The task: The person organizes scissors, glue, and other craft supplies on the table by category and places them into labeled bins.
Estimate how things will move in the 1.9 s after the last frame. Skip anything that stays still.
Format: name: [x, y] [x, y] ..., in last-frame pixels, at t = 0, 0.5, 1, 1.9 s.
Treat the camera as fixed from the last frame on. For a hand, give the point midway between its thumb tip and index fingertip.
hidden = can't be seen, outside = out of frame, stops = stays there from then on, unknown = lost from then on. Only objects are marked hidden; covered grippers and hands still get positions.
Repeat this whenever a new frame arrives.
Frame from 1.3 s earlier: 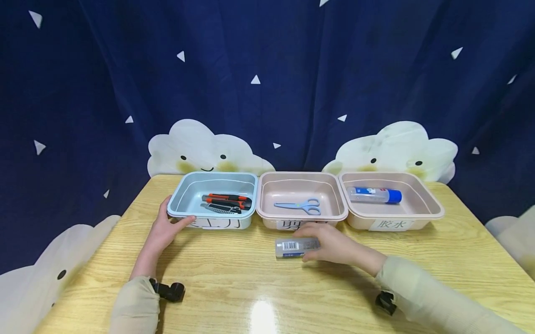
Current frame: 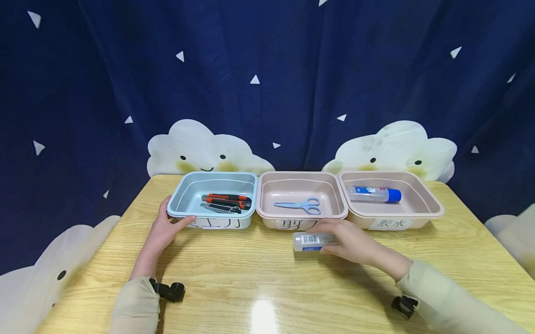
clear glue bottle with barcode label: [317, 241] [341, 223] [358, 207] [374, 196]
right hand: [314, 241] [339, 223] [356, 207] [374, 195]

